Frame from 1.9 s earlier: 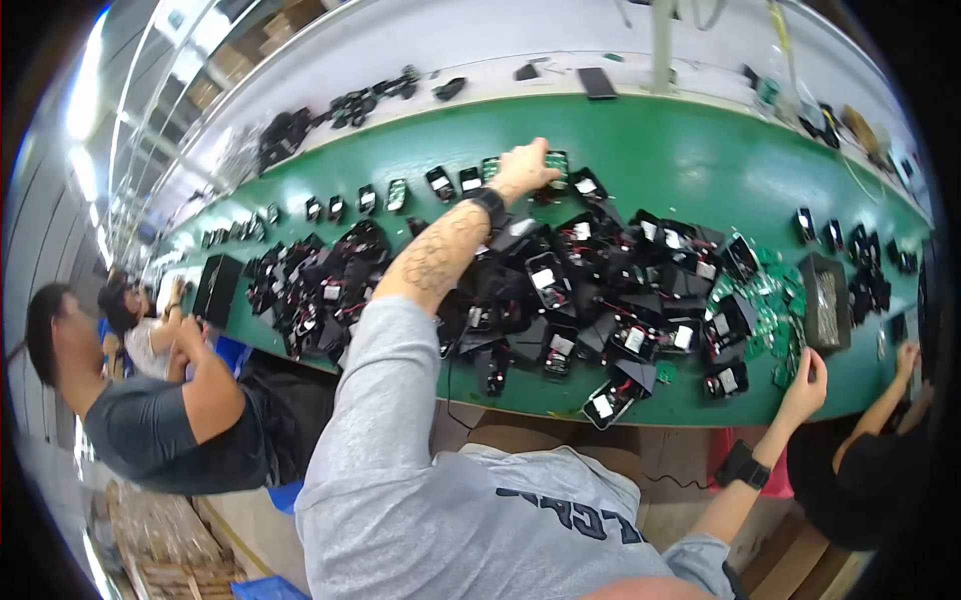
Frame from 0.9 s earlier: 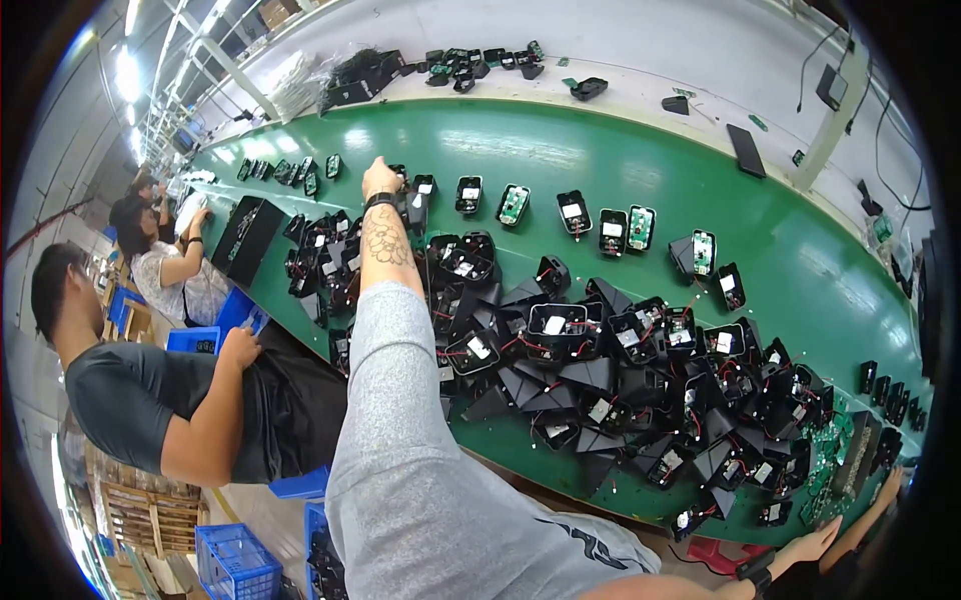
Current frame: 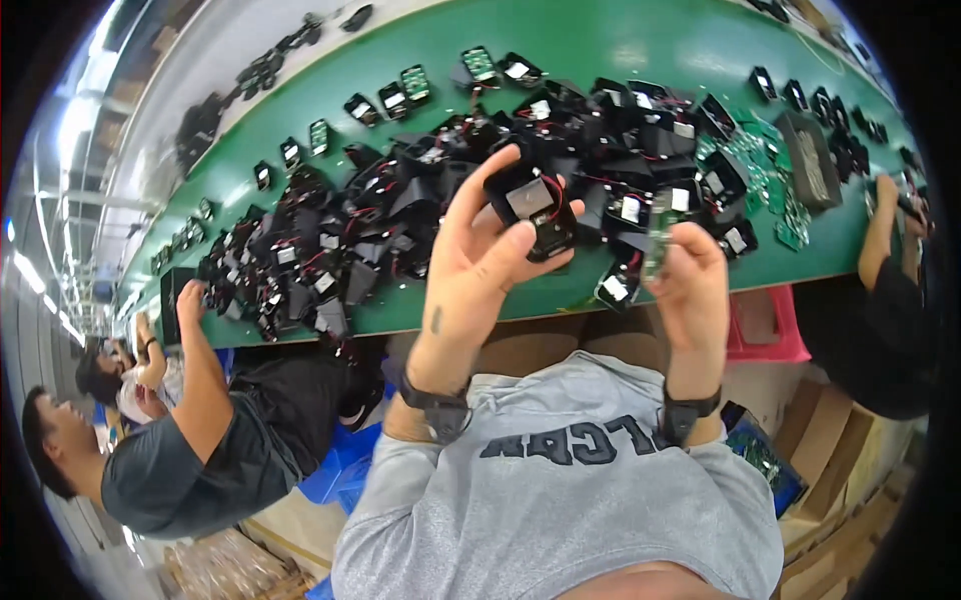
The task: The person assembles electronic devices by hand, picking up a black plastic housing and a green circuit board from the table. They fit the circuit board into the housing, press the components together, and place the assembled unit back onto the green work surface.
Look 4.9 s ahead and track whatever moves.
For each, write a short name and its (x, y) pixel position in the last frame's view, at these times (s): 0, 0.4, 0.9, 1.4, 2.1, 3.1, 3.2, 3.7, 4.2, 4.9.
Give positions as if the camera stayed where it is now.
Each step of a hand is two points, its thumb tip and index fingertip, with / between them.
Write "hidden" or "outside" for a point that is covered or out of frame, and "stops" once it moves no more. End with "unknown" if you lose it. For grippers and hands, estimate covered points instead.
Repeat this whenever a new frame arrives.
black plastic housing: (532, 207) (597, 240) (588, 233) (589, 239) (595, 254) (585, 245) (585, 245) (602, 250) stops
green circuit board: (658, 234) (649, 257) (648, 259) (635, 272) (691, 266) (628, 276) (629, 279) (611, 268) (605, 265) (627, 273)
left hand: (531, 220)/(512, 151) (611, 280)/(578, 197) (610, 283)/(595, 214) (606, 282)/(600, 220) (605, 281)/(585, 211) (597, 276)/(580, 210) (600, 276)/(578, 207) (615, 286)/(590, 207) (608, 283)/(593, 208) (611, 278)/(612, 217)
right hand: (674, 248)/(665, 233) (667, 258)/(661, 252) (668, 262)/(651, 262) (669, 262)/(655, 264) (702, 259)/(683, 257) (654, 267)/(649, 273) (654, 270)/(649, 275) (635, 269)/(637, 265) (623, 287)/(635, 273) (640, 287)/(646, 268)

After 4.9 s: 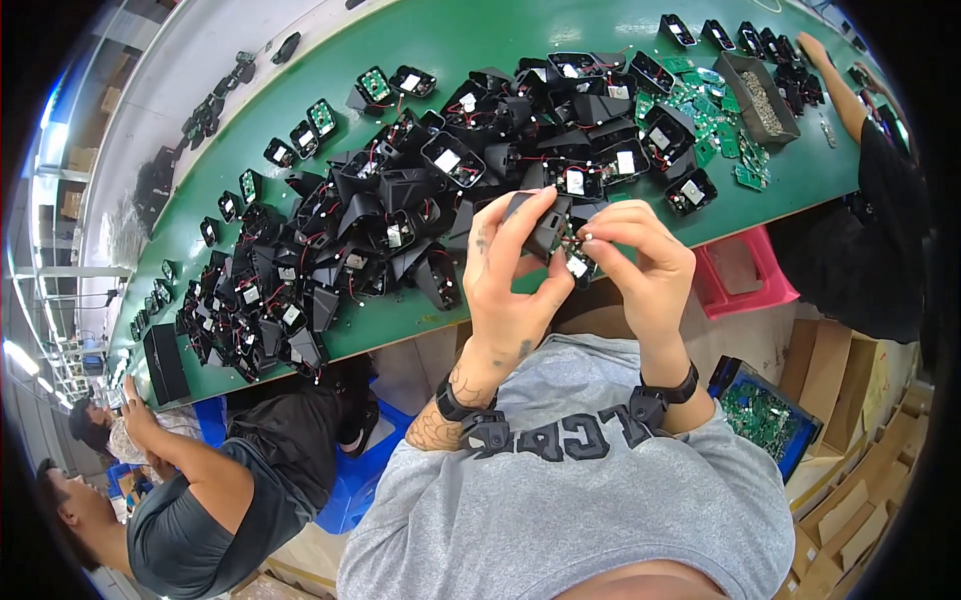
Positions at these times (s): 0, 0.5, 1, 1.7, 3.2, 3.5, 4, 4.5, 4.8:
black plastic housing: (541, 225) (547, 232) (547, 228) (550, 233) (554, 238) (544, 239) (542, 243) (539, 240) (556, 250)
left hand: (556, 253)/(541, 190) (558, 256)/(549, 198) (558, 253)/(523, 181) (561, 252)/(536, 181) (568, 250)/(548, 189) (566, 253)/(554, 197) (564, 258)/(566, 207) (571, 264)/(523, 189) (574, 280)/(565, 209)
right hand: (588, 255)/(590, 235) (585, 255)/(579, 257) (593, 249)/(590, 253) (610, 225)/(604, 208) (585, 247)/(586, 252) (588, 250)/(589, 255) (581, 252)/(586, 259) (581, 256)/(584, 236) (601, 246)/(595, 239)

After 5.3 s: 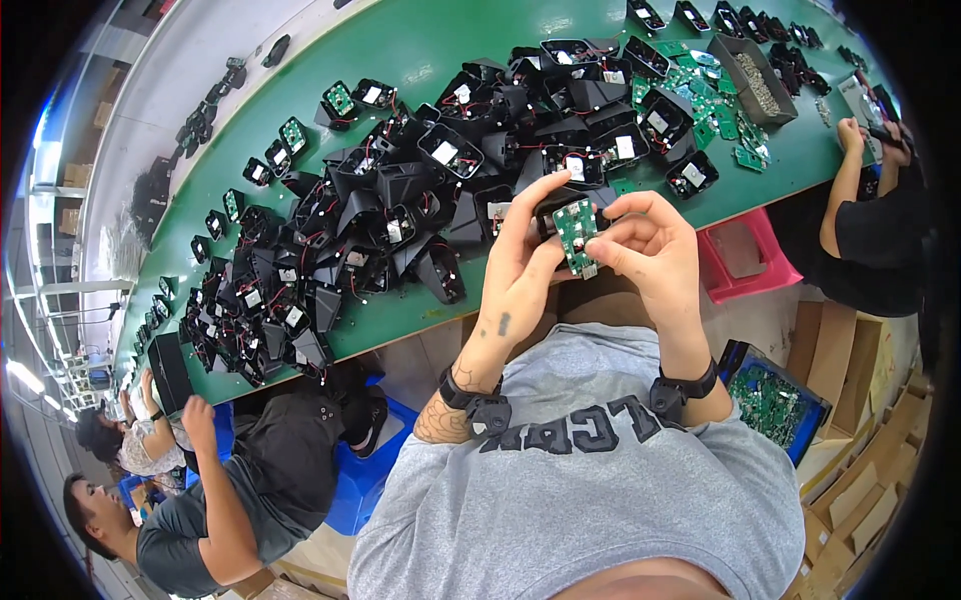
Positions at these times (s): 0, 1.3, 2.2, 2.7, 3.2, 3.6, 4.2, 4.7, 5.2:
black plastic housing: (571, 231) (418, 41) (386, 60) stops
green circuit board: (577, 235) (418, 40) (386, 59) stops
black plastic housing: (200, 247) (200, 247) (200, 247) (200, 247) (196, 247) (151, 274) (508, 193) (555, 200) (564, 207)
green circuit board: hidden hidden hidden hidden hidden hidden (587, 237) (602, 236) (581, 209)
left hand: (557, 246)/(558, 177) (431, 58)/(431, 16) (206, 170)/(202, 184) (194, 278)/(192, 279) (211, 252)/(204, 253) (170, 263)/(174, 263) (519, 225)/(496, 131) (564, 225)/(541, 139) (588, 247)/(545, 160)
right hand: (594, 245)/(605, 211) (770, 144)/(772, 139) (786, 151)/(788, 149) (810, 169)/(809, 165) (817, 175)/(817, 171) (816, 162)/(815, 152) (606, 194)/(590, 170) (612, 201)/(598, 178) (608, 206)/(609, 176)

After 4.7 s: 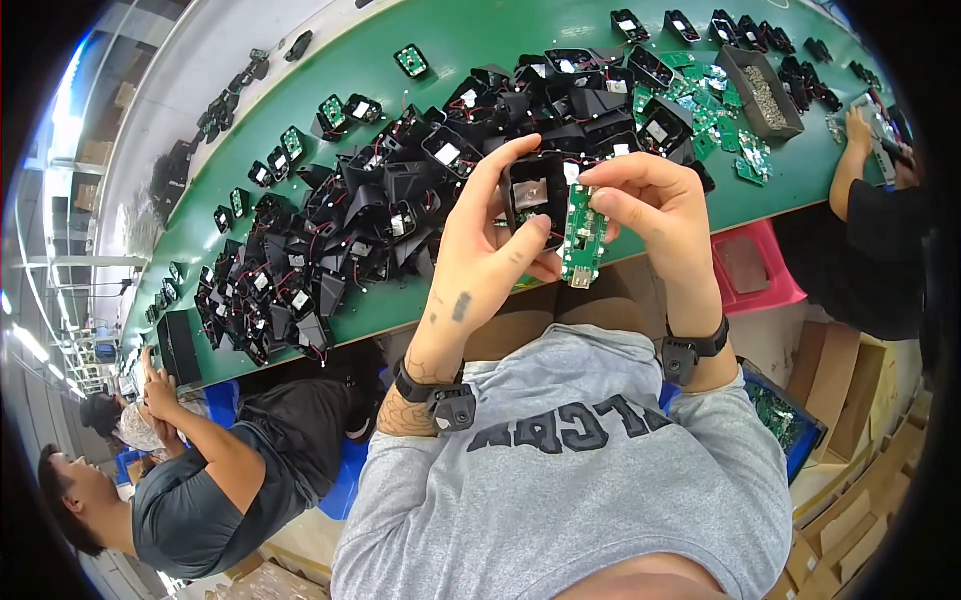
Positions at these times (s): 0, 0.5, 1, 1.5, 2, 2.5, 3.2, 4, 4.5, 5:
black plastic housing: (533, 196) (545, 204) (522, 191) (548, 206) (554, 216) (554, 213) (567, 216) (576, 225) (578, 223) (569, 222)
green circuit board: (583, 234) (565, 208) (559, 199) (576, 203) (593, 207) (592, 221) (575, 227) (583, 230) (584, 230) (591, 241)
left hand: (547, 222)/(531, 143) (570, 244)/(536, 163) (558, 229)/(526, 168) (563, 245)/(559, 184) (554, 254)/(565, 197) (570, 248)/(556, 172) (578, 249)/(561, 177) (592, 266)/(575, 192) (591, 261)/(569, 179) (580, 267)/(567, 186)
right hand: (594, 201)/(582, 180) (591, 206)/(591, 178) (569, 235)/(562, 233) (575, 233)/(578, 239) (580, 238)/(574, 242) (604, 217)/(601, 210) (593, 230)/(607, 220) (603, 235)/(610, 218) (600, 238)/(604, 195) (604, 246)/(616, 226)

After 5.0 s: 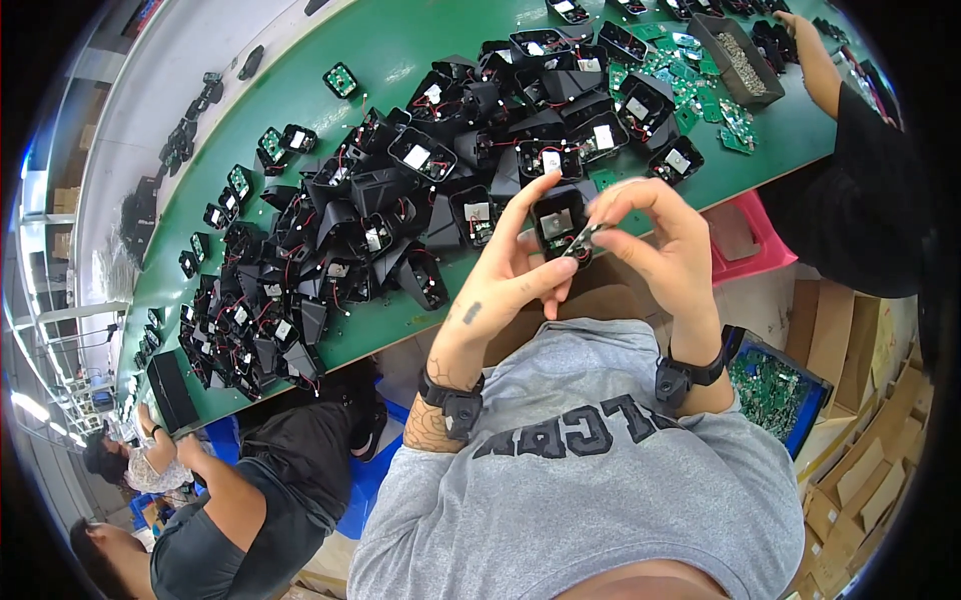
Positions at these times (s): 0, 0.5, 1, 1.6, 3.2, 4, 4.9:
black plastic housing: (560, 223) (571, 236) (573, 237) (568, 235) (592, 252) (562, 229) (377, 73)
green circuit board: (584, 238) (586, 252) (586, 243) (570, 235) (592, 249) (562, 228) (377, 70)
left hand: (574, 269)/(550, 180) (567, 246)/(569, 188) (579, 276)/(569, 184) (591, 268)/(554, 184) (602, 279)/(567, 184) (536, 256)/(522, 189) (388, 80)/(375, 74)
right hand: (598, 243)/(610, 220) (599, 237)/(600, 214) (593, 226)/(596, 201) (580, 222)/(584, 186) (595, 253)/(576, 204) (698, 177)/(689, 153) (748, 136)/(749, 116)

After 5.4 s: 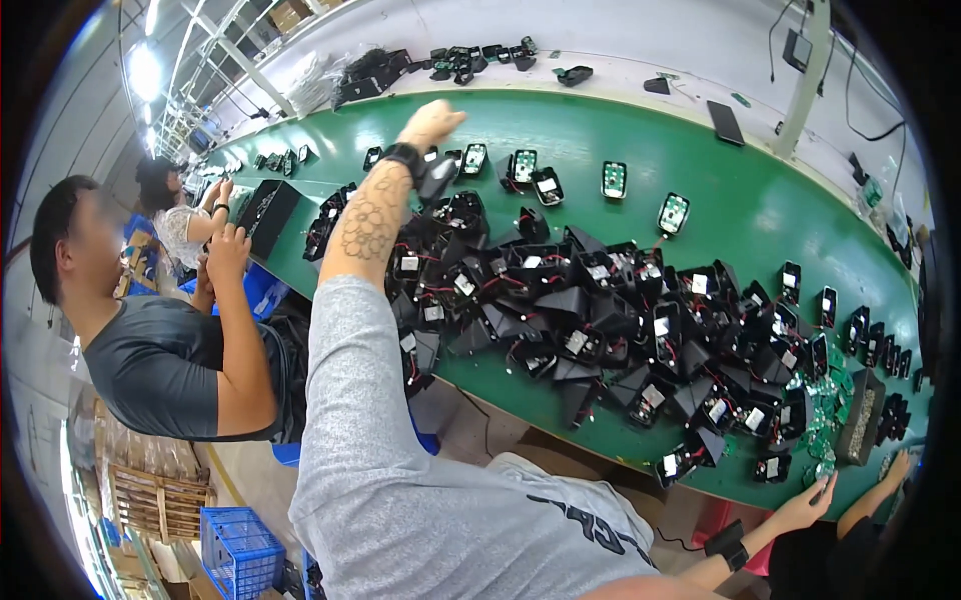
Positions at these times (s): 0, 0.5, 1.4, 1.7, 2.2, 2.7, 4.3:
black plastic housing: (372, 159) (372, 159) (387, 48) (731, 438) (726, 467) (727, 450) (726, 454)
green circuit board: hidden hidden (832, 478) (736, 481) (723, 512) (718, 481) (731, 480)
left hand: (473, 117)/(455, 127) (339, 163)/(338, 162) (393, 55)/(378, 31) (710, 448)/(741, 348) (711, 482)/(738, 420) (715, 468)/(737, 406) (695, 476)/(739, 478)
right hand: (827, 483)/(838, 478) (825, 514)/(833, 510) (848, 484)/(859, 468) (759, 475)/(768, 440) (751, 503)/(759, 483) (736, 478)/(744, 459) (722, 488)/(711, 475)

